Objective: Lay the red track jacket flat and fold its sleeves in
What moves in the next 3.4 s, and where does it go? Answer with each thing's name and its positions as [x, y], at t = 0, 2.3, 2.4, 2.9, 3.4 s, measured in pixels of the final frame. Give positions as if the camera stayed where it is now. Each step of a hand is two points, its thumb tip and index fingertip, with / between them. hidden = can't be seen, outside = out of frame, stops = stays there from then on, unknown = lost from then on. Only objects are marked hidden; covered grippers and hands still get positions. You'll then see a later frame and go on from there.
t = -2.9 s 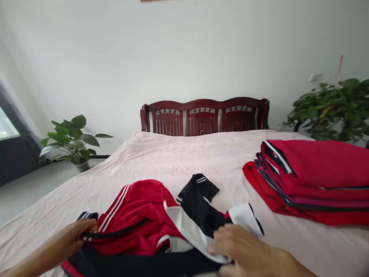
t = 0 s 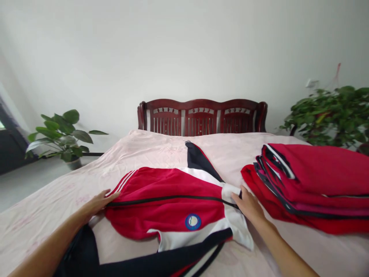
red track jacket with navy sleeves: [170, 212] [166, 229] [166, 229] [170, 224] [171, 221]
right hand: [231, 194]/[237, 186] [213, 188]/[215, 187] [214, 188]/[216, 187] [219, 180]/[219, 183] [217, 183]/[217, 181]

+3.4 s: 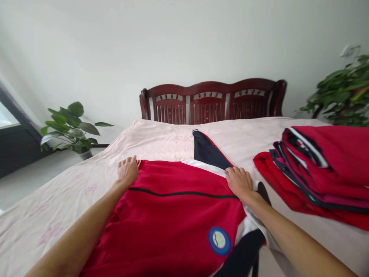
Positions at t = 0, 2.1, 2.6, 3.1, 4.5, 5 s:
red track jacket with navy sleeves: [179, 212] [174, 234] [182, 210] [185, 207] [179, 212] [180, 232]
left hand: [138, 164]/[137, 157] [77, 223]/[76, 234] [132, 180]/[133, 176] unknown
right hand: [227, 174]/[227, 171] [226, 269]/[221, 276] [229, 169]/[224, 168] [213, 166]/[215, 167] [202, 207]/[198, 197] outside

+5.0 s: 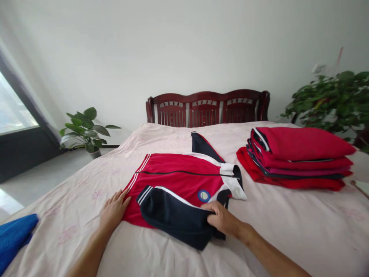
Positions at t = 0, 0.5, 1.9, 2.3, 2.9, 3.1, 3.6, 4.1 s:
right hand: [210, 223]/[207, 222] [208, 208]/[201, 213] [251, 204]/[246, 205] [236, 218]/[226, 212] [261, 226]/[254, 229] [247, 231]/[240, 231] [252, 202]/[251, 197] [248, 200]/[244, 185]

